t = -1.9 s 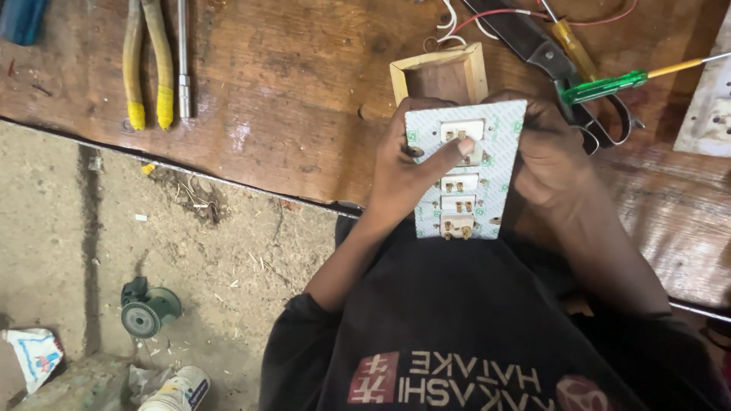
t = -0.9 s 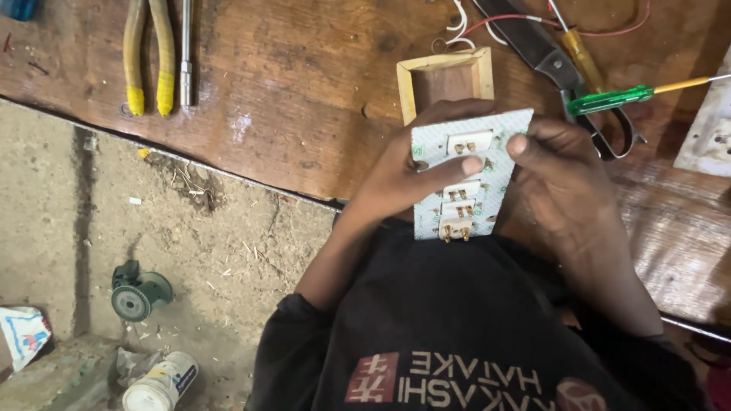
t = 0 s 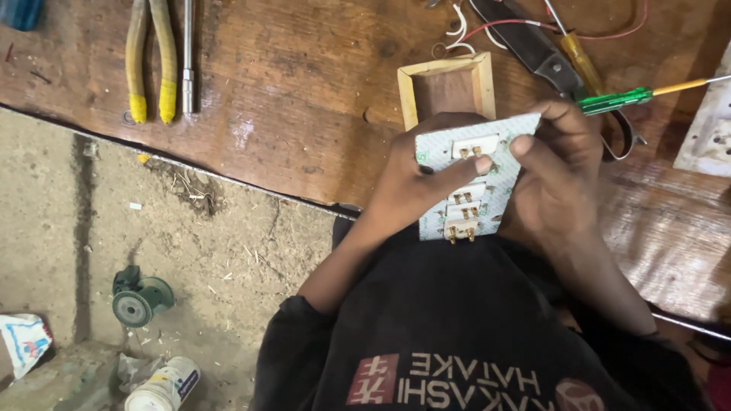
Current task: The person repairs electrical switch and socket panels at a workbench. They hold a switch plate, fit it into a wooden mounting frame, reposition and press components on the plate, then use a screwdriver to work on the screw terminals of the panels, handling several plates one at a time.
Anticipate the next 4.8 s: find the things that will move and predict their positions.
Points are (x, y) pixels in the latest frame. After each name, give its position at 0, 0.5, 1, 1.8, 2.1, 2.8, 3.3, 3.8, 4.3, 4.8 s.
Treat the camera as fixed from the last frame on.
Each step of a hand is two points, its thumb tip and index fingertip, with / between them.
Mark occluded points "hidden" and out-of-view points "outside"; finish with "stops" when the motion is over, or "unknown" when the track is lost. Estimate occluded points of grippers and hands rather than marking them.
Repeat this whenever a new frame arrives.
white switch plate with switches and socket: (471, 179) (468, 182) (462, 181) (314, 153) (322, 160) (304, 146) (303, 156) (326, 164) (319, 166) (235, 188)
wooden mounting frame: (449, 94) (449, 94) (449, 94) (449, 94) (462, 140) (458, 140) (475, 135) (453, 137) stops
left hand: (487, 166)/(484, 129) (482, 163)/(484, 131) (460, 180)/(478, 140) (283, 151)/(268, 118) (281, 155)/(268, 123) (264, 142)/(253, 106) (265, 152)/(250, 118) (285, 165)/(271, 127) (282, 165)/(269, 127) (192, 202)/(176, 172)
right hand: (516, 140)/(529, 115) (508, 140)/(532, 116) (502, 148)/(527, 118) (521, 120)/(514, 104) (450, 125)/(440, 113) (435, 164)/(434, 153) (448, 150)/(443, 141) (580, 96)/(588, 86) (607, 104)/(605, 103) (575, 115)/(575, 108)

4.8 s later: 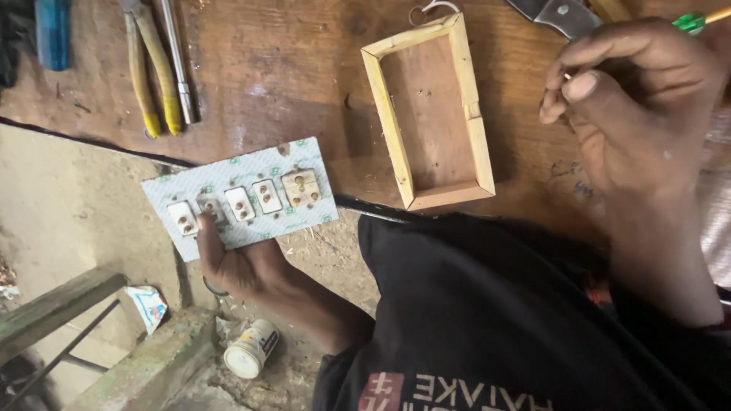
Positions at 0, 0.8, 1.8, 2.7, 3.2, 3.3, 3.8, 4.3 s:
white switch plate with switches and socket: (242, 200) (243, 184) (359, 181) (418, 208) (419, 211) (420, 208) (429, 196) (435, 193)
left hand: (204, 222)/(190, 196) (201, 203)/(188, 178) (324, 178)/(325, 143) (416, 214)/(424, 134) (425, 210)/(429, 133) (430, 204)/(434, 130) (429, 194)/(440, 134) (425, 195)/(444, 144)
right hand: (577, 65)/(576, 56) (534, 147)/(536, 140) (518, 158)/(534, 143) (436, 167)/(434, 162) (450, 167)/(434, 168) (451, 167)/(432, 167) (451, 160)/(438, 149) (475, 178)/(475, 156)

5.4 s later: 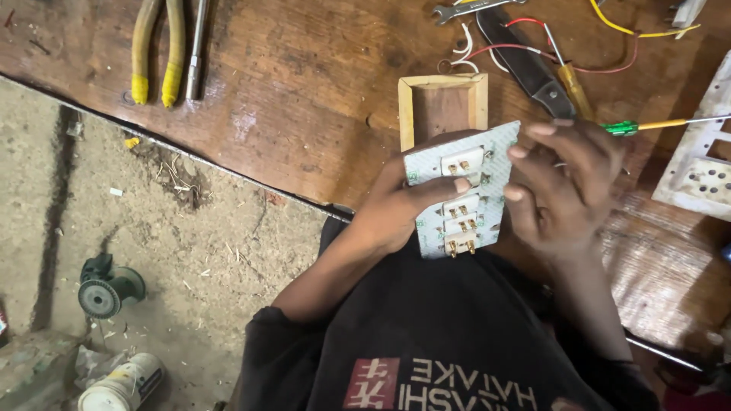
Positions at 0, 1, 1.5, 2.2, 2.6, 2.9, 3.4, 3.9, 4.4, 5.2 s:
left hand: (465, 188)/(477, 142) (468, 186)/(477, 145) (472, 190)/(483, 144) (478, 189)/(499, 151) (484, 187)/(500, 152) (479, 183)/(499, 142) (482, 182)/(500, 142) (485, 186)/(509, 141) (485, 184)/(503, 135) (474, 180)/(485, 130)
right hand: (497, 183)/(506, 159) (490, 156)/(495, 145) (495, 163)/(502, 154) (503, 149)/(507, 150) (520, 163)/(507, 153) (499, 164)/(497, 142) (504, 156)/(517, 139) (518, 165)/(524, 154) (512, 157)/(519, 142) (493, 154)/(510, 139)

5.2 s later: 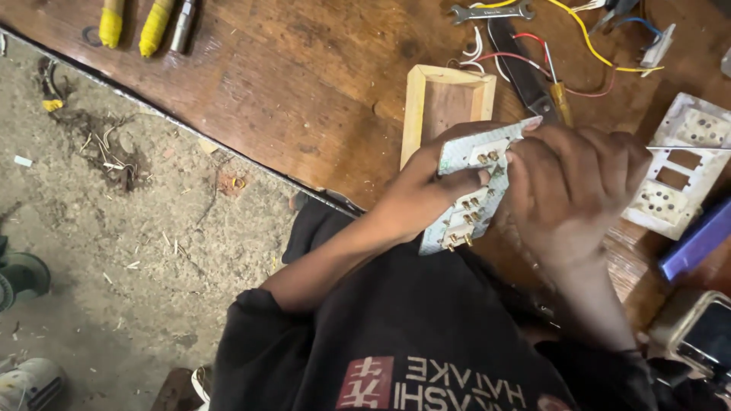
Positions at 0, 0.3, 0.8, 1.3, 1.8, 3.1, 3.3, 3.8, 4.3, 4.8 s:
white switch plate with switches and socket: (472, 186) (480, 182) (283, 144) (324, 178) (320, 169) (269, 151) (280, 168) (309, 166) (327, 164) (446, 201)
wooden mounting frame: (449, 108) (449, 108) (449, 108) (463, 157) (459, 163) (456, 136) (450, 137) (464, 122) stops
left hand: (486, 180)/(502, 134) (495, 183)/(510, 146) (239, 120)/(246, 88) (301, 152)/(300, 130) (303, 133)/(296, 110) (228, 136)/(208, 123) (248, 166)/(205, 117) (282, 169)/(257, 112) (309, 163)/(293, 121) (450, 180)/(443, 147)
right hand: (512, 157)/(528, 145) (526, 148)/(541, 145) (518, 147)/(515, 140) (431, 130)/(429, 108) (462, 109)/(458, 81) (479, 140)/(485, 145) (481, 145)/(477, 140) (484, 119)/(485, 111) (488, 129)/(480, 123) (519, 136)/(519, 124)

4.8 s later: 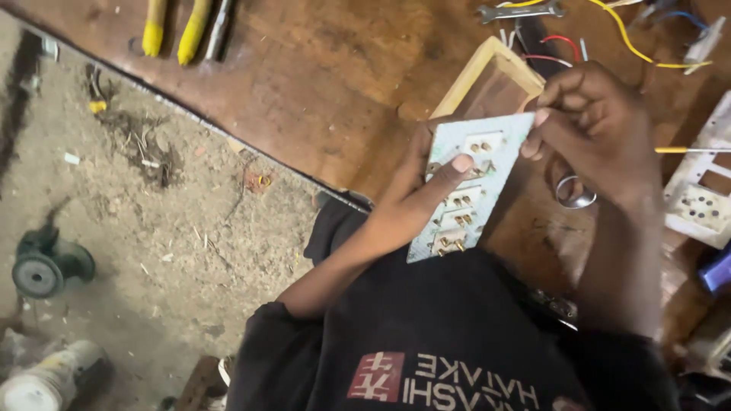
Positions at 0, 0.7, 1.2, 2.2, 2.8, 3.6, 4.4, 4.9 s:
white switch plate with switches and socket: (466, 185) (489, 191) (492, 194) (481, 190) (432, 202) (359, 184) (350, 186) (349, 185)
wooden mounting frame: (489, 91) (489, 91) (489, 91) (489, 91) (477, 120) (540, 75) (540, 79) (475, 117)
left hand: (467, 162)/(461, 130) (475, 169)/(472, 149) (481, 167)/(475, 157) (468, 171)/(466, 153) (409, 175)/(420, 156) (316, 161)/(319, 132) (311, 167)/(315, 137) (310, 171)/(308, 141)
right hand: (543, 114)/(542, 101) (492, 152)/(487, 143) (482, 158)/(477, 150) (497, 178)/(494, 102) (497, 93)/(532, 27) (644, 78)/(662, 15) (619, 70)/(668, 7) (528, 117)/(545, 88)

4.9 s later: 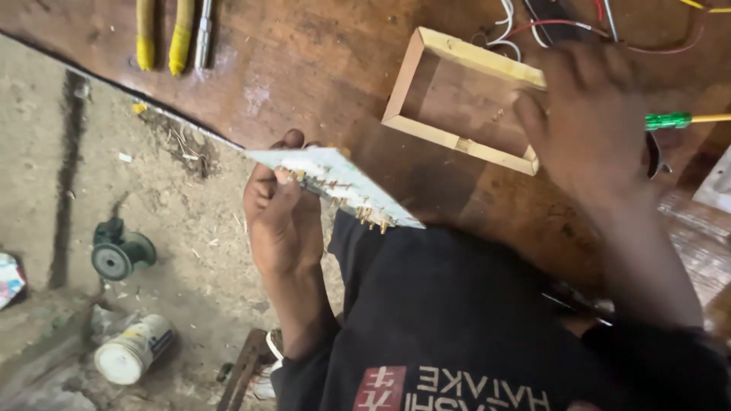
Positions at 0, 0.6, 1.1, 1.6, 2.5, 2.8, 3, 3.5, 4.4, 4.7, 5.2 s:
white switch plate with switches and socket: (333, 185) (335, 178) (384, 179) (423, 176) (448, 176) (446, 183) (447, 184) (449, 181) (462, 172) stops
wooden mounting frame: (474, 100) (468, 87) stops
left hand: (290, 174)/(290, 141) (291, 171)/(289, 136) (346, 151)/(357, 131) (403, 148)/(414, 122) (441, 141)/(435, 123) (451, 147)/(450, 122) (453, 148)/(454, 118) (447, 146)/(451, 114) (442, 141)/(450, 126) (441, 147)/(447, 128) (448, 146)/(453, 124)
right hand: (531, 99)/(549, 64) (456, 90)/(444, 87) (452, 113)/(425, 100) (517, 90)/(513, 87) (437, 135)/(437, 139) (451, 138)/(449, 133) (454, 138)/(456, 137) (452, 143)/(453, 131) (450, 179)/(474, 114) (466, 182)/(494, 111) (466, 179)/(482, 116)

